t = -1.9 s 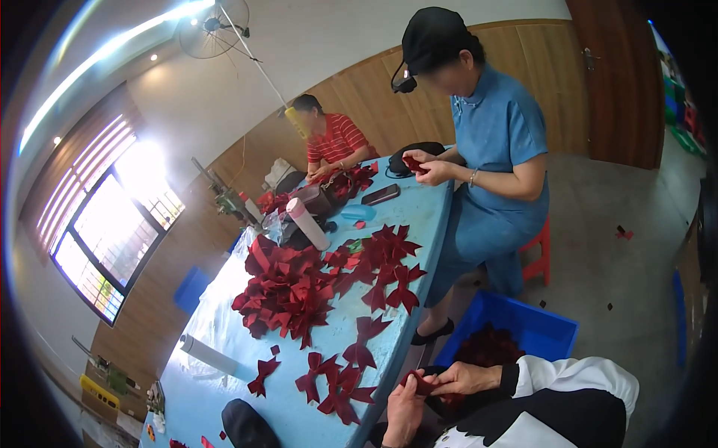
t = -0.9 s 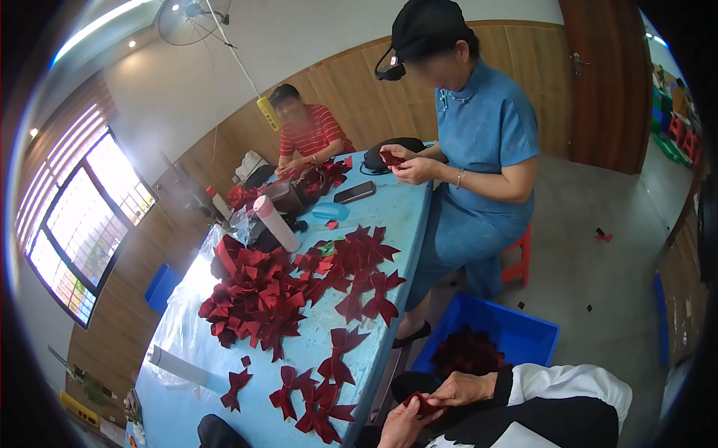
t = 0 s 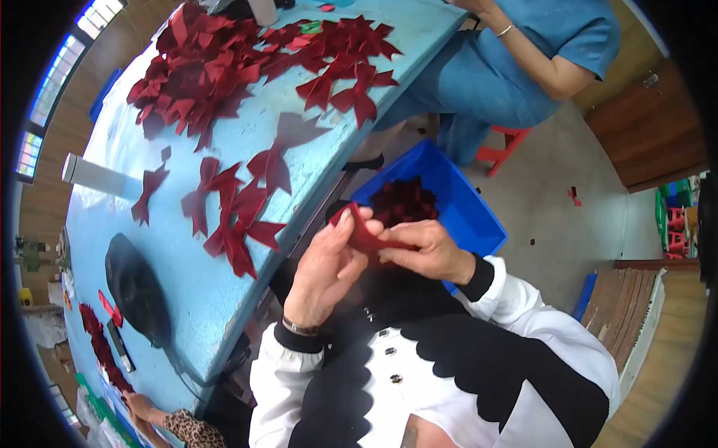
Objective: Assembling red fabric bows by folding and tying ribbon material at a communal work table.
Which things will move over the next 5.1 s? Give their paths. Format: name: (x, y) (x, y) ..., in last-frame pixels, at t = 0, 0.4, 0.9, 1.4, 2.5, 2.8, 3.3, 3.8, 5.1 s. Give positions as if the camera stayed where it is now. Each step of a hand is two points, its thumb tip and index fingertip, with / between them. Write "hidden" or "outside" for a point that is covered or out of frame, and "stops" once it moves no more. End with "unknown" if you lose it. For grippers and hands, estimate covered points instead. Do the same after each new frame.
red velvet ribbon bow: (366, 235) (362, 245) (363, 252) (360, 256) (355, 258) (357, 259) (358, 258) (369, 262) (359, 265)
left hand: (341, 213)/(364, 213) (340, 217)/(367, 218) (323, 216)/(348, 214) (327, 221)/(353, 221) (337, 232)/(365, 234) (338, 231)/(360, 228) (339, 232)/(361, 233) (349, 243)/(370, 244) (335, 248)/(356, 245)
right hand: (386, 254)/(379, 240) (382, 256)/(376, 246) (391, 269)/(379, 263) (391, 275)/(380, 256) (384, 265)/(374, 253) (388, 270)/(377, 260) (392, 264)/(380, 256) (398, 236)/(388, 227) (381, 260)/(381, 252)

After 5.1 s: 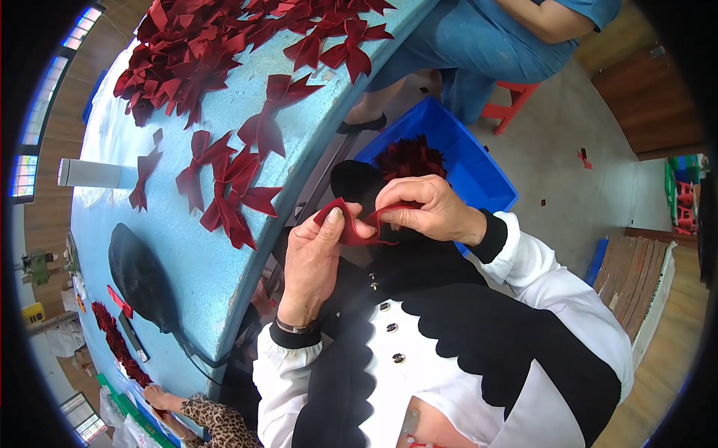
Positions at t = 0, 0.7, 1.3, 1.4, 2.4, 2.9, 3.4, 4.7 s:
left hand: (334, 210)/(358, 206) (326, 210)/(352, 205) (319, 207)/(348, 204) (320, 207)/(348, 204) (314, 208)/(343, 201) (311, 208)/(339, 200) (311, 211)/(340, 203) (327, 219)/(355, 206)
right hand: (384, 220)/(383, 212) (379, 233)/(366, 217) (379, 218)/(373, 208) (378, 217)/(371, 208) (374, 225)/(370, 217) (376, 232)/(371, 223) (376, 233)/(375, 222) (386, 209)/(375, 203)

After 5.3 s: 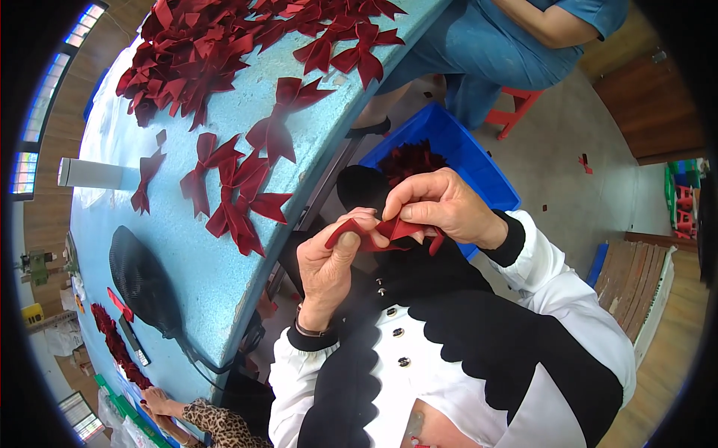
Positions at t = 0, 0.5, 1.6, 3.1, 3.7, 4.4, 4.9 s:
red velvet ribbon bow: (379, 234) (388, 240) (387, 238) (378, 238) (379, 241) (363, 232) (369, 191)
left hand: (353, 238)/(374, 218) (358, 242)/(380, 228) (354, 248)/(376, 237) (351, 242)/(372, 232) (347, 230)/(365, 223) (338, 216)/(358, 210) (325, 173)/(357, 174)
right hand: (403, 212)/(390, 215) (398, 220)/(390, 234) (402, 220)/(386, 215) (397, 235)/(390, 233) (396, 230)/(384, 223) (393, 258)/(385, 234) (401, 205)/(392, 187)

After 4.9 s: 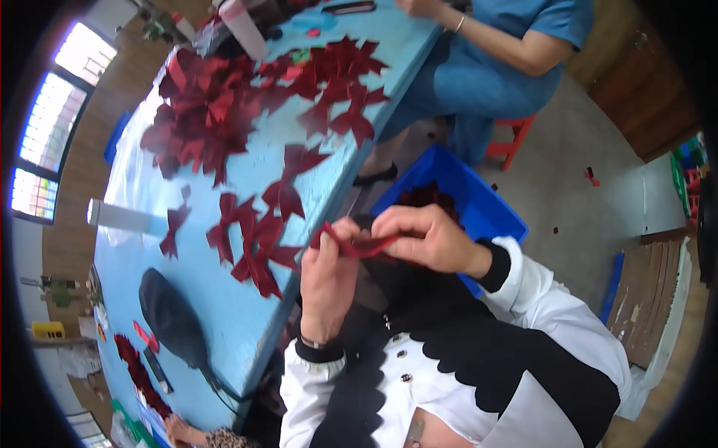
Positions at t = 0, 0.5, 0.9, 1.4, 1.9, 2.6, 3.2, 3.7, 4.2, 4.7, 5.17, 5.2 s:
red velvet ribbon bow: (359, 245) (360, 259) (363, 266) (360, 273) (359, 275) (370, 264) (371, 253) (385, 203) (394, 197) (395, 199) (403, 195) (403, 195)
left hand: (322, 234)/(348, 232) (320, 242)/(343, 240) (318, 247)/(341, 248) (325, 264)/(350, 260) (314, 264)/(340, 256) (316, 271)/(340, 263) (320, 260)/(347, 250) (335, 194)/(358, 184) (344, 182)/(367, 173) (355, 187)/(378, 179) (359, 186)/(383, 173) (359, 187)/(384, 174)
right hand: (387, 255)/(378, 240) (384, 272)/(375, 253) (386, 267)/(376, 259) (382, 278)/(377, 266) (379, 279)/(373, 267) (391, 242)/(382, 240) (408, 248)/(384, 238) (406, 198)/(393, 176) (407, 193)/(414, 181) (406, 197)/(415, 187) (409, 177)/(411, 183) (409, 177)/(409, 183)

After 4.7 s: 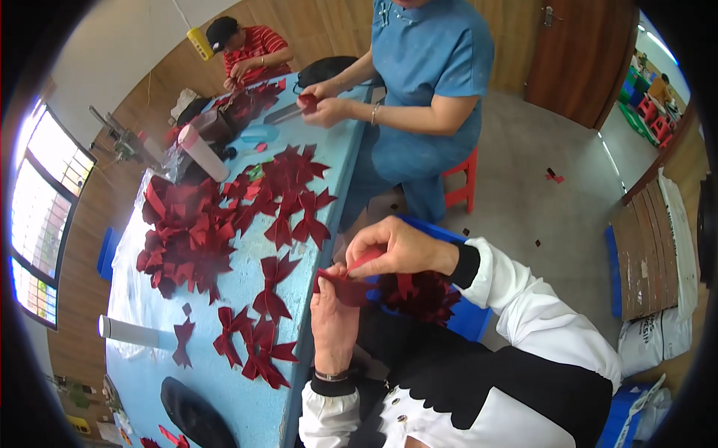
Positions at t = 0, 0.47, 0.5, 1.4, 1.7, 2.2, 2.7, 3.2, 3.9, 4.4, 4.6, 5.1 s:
red velvet ribbon bow: (352, 280) (357, 275) (358, 276) (360, 276) (360, 276) (360, 276) (360, 278) (361, 281) (360, 285) (353, 289) (352, 290) (355, 298)
right hand: (359, 276)/(364, 267) (357, 261)/(361, 264) (357, 260)/(360, 264) (358, 258)/(358, 264) (358, 258)/(365, 265) (358, 259)/(364, 263) (358, 262)/(362, 266) (358, 265)/(364, 269) (360, 268)/(356, 271) (359, 300)/(353, 290) (356, 300)/(355, 293) (363, 305)/(362, 299)

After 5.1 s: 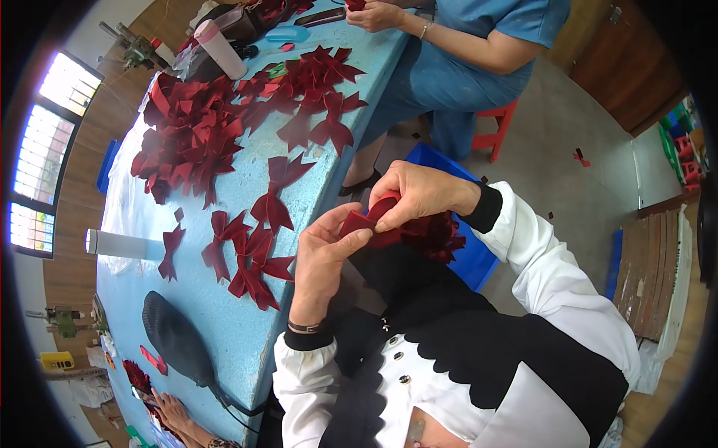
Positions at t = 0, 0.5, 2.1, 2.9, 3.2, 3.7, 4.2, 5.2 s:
red velvet ribbon bow: (374, 220) (383, 232) (365, 168) (375, 155) (370, 155) (368, 162) (368, 151) (415, 184)
left hand: (366, 229)/(358, 204) (391, 253)/(381, 246) (357, 172)/(364, 169) (363, 146)/(372, 145) (358, 146)/(367, 143) (353, 150)/(363, 150) (345, 147)/(359, 142) (403, 187)/(407, 181)
right hand: (383, 229)/(380, 223) (394, 243)/(388, 238) (351, 147)/(339, 142) (393, 150)/(380, 135) (396, 165)/(378, 151) (376, 194)/(369, 162) (363, 189)/(361, 153) (379, 184)/(380, 177)

